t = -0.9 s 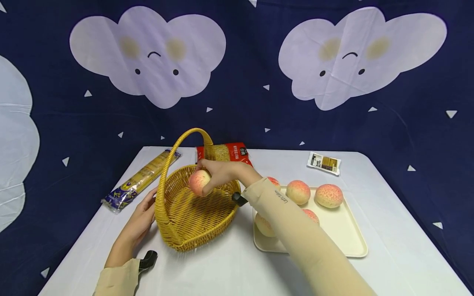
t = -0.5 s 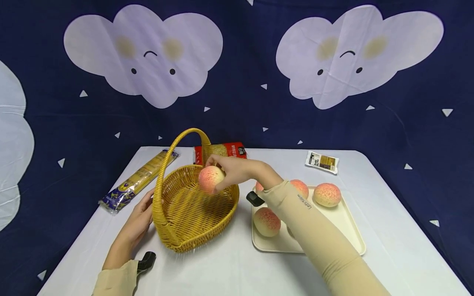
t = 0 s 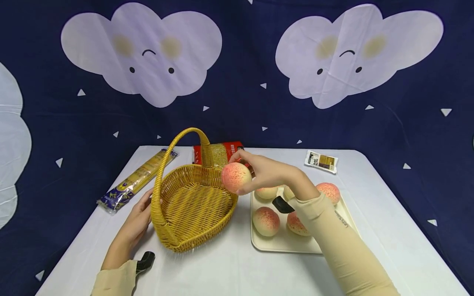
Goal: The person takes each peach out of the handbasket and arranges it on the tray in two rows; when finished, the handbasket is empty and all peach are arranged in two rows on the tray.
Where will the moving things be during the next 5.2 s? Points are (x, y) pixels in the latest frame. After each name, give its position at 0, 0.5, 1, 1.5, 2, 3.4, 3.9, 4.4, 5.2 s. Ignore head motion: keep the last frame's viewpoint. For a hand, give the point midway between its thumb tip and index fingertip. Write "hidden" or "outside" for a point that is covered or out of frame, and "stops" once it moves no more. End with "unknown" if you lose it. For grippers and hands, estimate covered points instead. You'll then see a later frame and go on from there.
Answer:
pink and yellow peach: (236, 178) (271, 177) (300, 180) (326, 186) (348, 198) (350, 220) (347, 222) (342, 221) (334, 218)
right hand: (234, 179) (269, 179) (298, 182) (325, 187) (348, 200) (349, 219) (346, 220) (343, 217) (335, 212)

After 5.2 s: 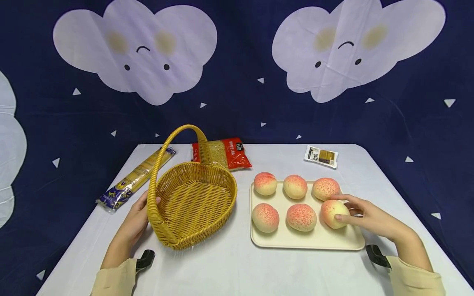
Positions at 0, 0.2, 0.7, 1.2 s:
pink and yellow peach: (335, 214) (336, 214) (339, 219) (341, 221)
right hand: (336, 208) (335, 209) (341, 215) (343, 220)

